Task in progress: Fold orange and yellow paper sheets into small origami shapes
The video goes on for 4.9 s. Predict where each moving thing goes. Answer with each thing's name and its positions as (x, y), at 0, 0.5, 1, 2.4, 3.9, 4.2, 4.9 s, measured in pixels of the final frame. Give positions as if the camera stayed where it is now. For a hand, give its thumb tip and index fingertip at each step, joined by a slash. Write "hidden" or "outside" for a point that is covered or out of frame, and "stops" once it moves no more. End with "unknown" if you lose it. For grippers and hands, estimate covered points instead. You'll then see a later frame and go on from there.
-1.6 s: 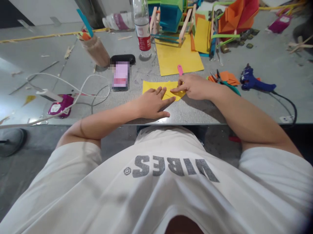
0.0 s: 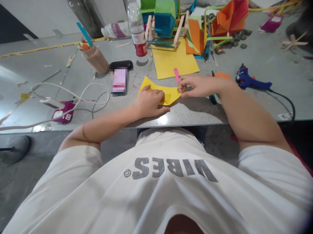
folded yellow paper: (163, 93) (167, 75) (179, 102) (174, 109) stops
left hand: (168, 109)/(163, 101) (164, 82)/(160, 88) (163, 111)/(167, 100) (166, 128)/(159, 127) (164, 120)/(164, 115) (163, 121)/(163, 114) (164, 119)/(163, 117)
right hand: (177, 99)/(182, 95) (170, 90)/(164, 80) (171, 101)/(173, 92) (173, 134)/(163, 127) (161, 117)/(163, 119) (158, 112)/(164, 117) (162, 111)/(163, 102)

